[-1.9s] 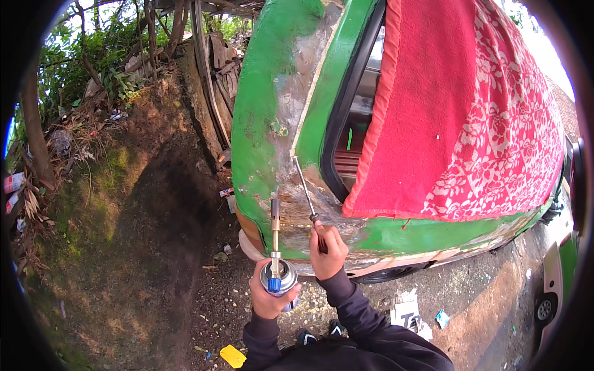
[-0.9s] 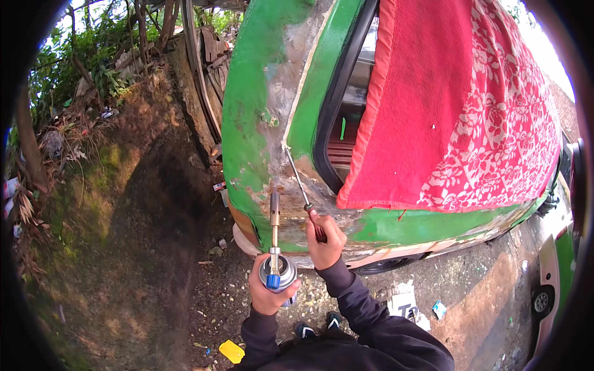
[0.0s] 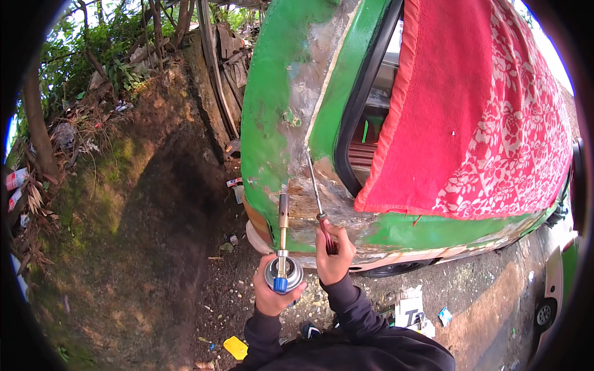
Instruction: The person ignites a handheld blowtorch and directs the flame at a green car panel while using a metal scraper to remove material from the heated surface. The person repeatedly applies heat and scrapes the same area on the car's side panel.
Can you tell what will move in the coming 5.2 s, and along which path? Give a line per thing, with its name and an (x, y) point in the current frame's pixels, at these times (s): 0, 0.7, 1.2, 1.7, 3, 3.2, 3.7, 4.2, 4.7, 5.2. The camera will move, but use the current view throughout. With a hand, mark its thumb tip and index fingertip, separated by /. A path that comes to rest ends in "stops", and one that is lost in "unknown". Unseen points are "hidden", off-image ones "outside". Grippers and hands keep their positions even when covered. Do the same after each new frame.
gas canister blowtorch with blue knob: (283, 270) (286, 268) (287, 265) (293, 257) (278, 263) (277, 264) (272, 265) (271, 267) (279, 268) (279, 266)
left hand: (305, 284)/(283, 258) (308, 284)/(287, 259) (309, 282)/(289, 254) (314, 275)/(294, 246) (300, 278)/(278, 253) (300, 278)/(278, 255) (298, 280)/(274, 257) (295, 281)/(273, 258) (303, 282)/(281, 258) (302, 282)/(280, 259)

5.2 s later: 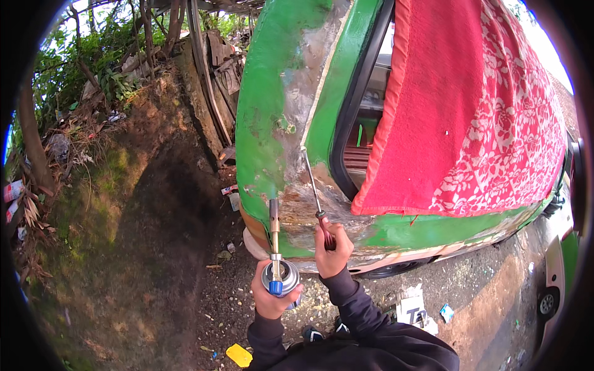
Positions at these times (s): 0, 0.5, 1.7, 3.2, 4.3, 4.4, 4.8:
gas canister blowtorch with blue knob: (278, 273) (281, 275) (274, 275) (289, 274) (293, 250) (293, 251) (285, 256)
red-handled screwdriver-style scraper: (318, 208) (323, 213) (321, 208) (324, 221) (319, 214) stops
left hand: (302, 288)/(279, 266) (304, 289)/(281, 264) (299, 289)/(276, 265) (311, 290)/(291, 263) (316, 268)/(293, 240) (315, 269)/(293, 241) (308, 274)/(286, 246)

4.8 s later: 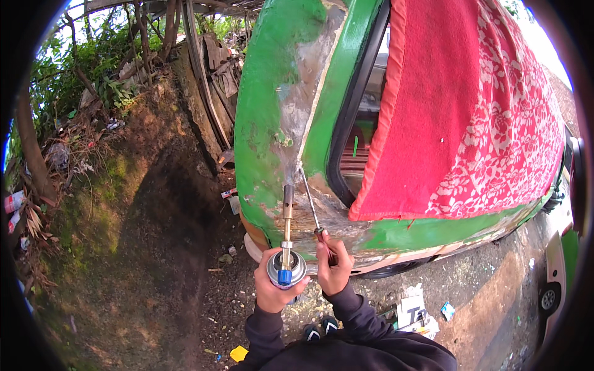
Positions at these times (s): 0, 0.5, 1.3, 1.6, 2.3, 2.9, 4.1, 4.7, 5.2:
gas canister blowtorch with blue knob: (286, 262) (272, 265) (277, 269) (278, 268) (283, 267) (286, 266) (264, 269) stops
left hand: (308, 279)/(287, 253) (297, 280)/(273, 254) (300, 283)/(276, 256) (300, 283)/(278, 258) (305, 283)/(285, 257) (307, 283)/(287, 256) (287, 286)/(266, 262) stops
right hand: (318, 245)/(321, 242) (314, 238)/(317, 233) (314, 241)/(318, 236) (312, 240)/(317, 234) (312, 245)/(317, 239) (310, 250)/(315, 243) (308, 239)/(313, 235) (308, 240)/(314, 235) (313, 241)/(319, 238)

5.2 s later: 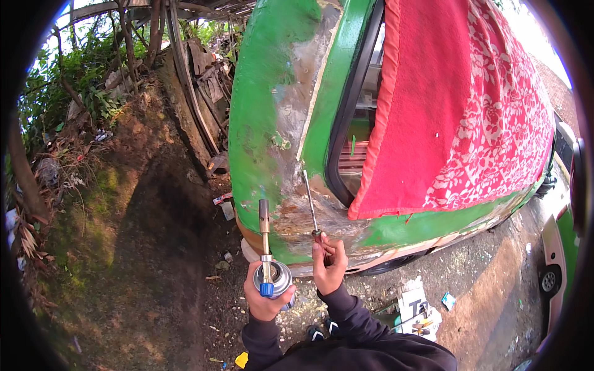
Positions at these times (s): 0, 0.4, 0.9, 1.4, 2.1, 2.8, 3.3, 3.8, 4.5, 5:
gas canister blowtorch with blue knob: (270, 275) (269, 273) (264, 277) (262, 276) (247, 281) (248, 280) (254, 277) (255, 278) stops
red-handled screwdriver-style scraper: (315, 225) (316, 219) (318, 222) (317, 219) (316, 217) (318, 214) (321, 212) (317, 218) (315, 218) (319, 205)
left hand: (293, 287)/(271, 264) (293, 286)/(271, 264) (289, 289)/(265, 267) (285, 285)/(262, 265) (268, 282)/(243, 266) (267, 281)/(240, 264) (276, 278)/(249, 263) (277, 279)/(249, 264) (283, 282)/(255, 266) (286, 283)/(257, 266)
right hand: (314, 243)/(320, 239) (316, 241)/(322, 237) (317, 241)/(323, 238) (317, 240)/(322, 237) (316, 239)/(321, 234) (319, 236)/(324, 232) (321, 232)/(327, 227) (317, 237)/(322, 234) (317, 234)/(323, 229) (321, 230)/(325, 227)

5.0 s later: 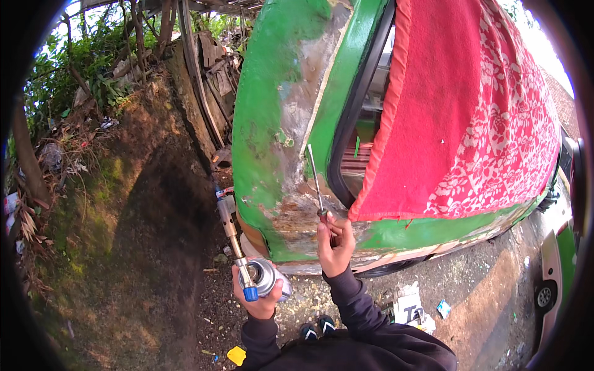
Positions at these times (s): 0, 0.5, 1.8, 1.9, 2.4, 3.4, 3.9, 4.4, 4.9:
gas canister blowtorch with blue knob: (254, 276) (262, 274) (288, 269) (288, 270) (285, 268) (283, 266) (282, 268) (281, 266) (282, 271)
red-handled screwdriver-style scraper: (320, 204) (315, 209) (317, 218) (316, 218) (315, 218) (309, 215) (313, 224) (308, 214) (310, 230)
left hand: (281, 281)/(254, 261) (288, 283)/(261, 259) (308, 284)/(287, 256) (308, 284)/(287, 257) (306, 282)/(284, 255) (304, 280)/(283, 252) (303, 283)/(282, 255) stops
right hand: (320, 230)/(325, 227) (315, 228)/(321, 225) (314, 237)/(321, 234) (314, 237)/(321, 234) (314, 236)/(320, 230) (307, 237)/(313, 233) (312, 243)/(318, 241) (307, 239)/(315, 237) (308, 247)/(318, 242)

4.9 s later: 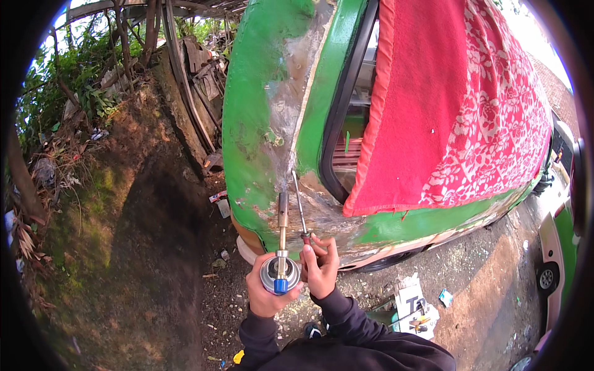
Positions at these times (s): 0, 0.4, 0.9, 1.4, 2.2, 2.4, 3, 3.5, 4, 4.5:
gas canister blowtorch with blue knob: (280, 271) (272, 271) (274, 275) (272, 277) (279, 275) (283, 265) (272, 261) (245, 275) (233, 272) (235, 270)
red-handled screwdriver-style scraper: (304, 227) (301, 212) (303, 218) (303, 207) (308, 224) (318, 226) (310, 226) (295, 215) (297, 218) (297, 212)
left hand: (301, 283)/(278, 256) (295, 285)/(272, 258) (295, 289)/(272, 260) (294, 291)/(271, 263) (302, 289)/(278, 259) (306, 281)/(283, 253) (297, 275)/(271, 248) (278, 282)/(246, 257) (263, 277)/(231, 254) (265, 276)/(234, 253)
right hand: (304, 244)/(313, 239) (304, 236)/(311, 230) (302, 236)/(310, 230) (302, 229)/(309, 226) (312, 243)/(314, 238) (321, 244)/(320, 244) (316, 246)/(320, 238) (296, 238)/(302, 237) (297, 238)/(302, 238) (298, 234)/(304, 234)

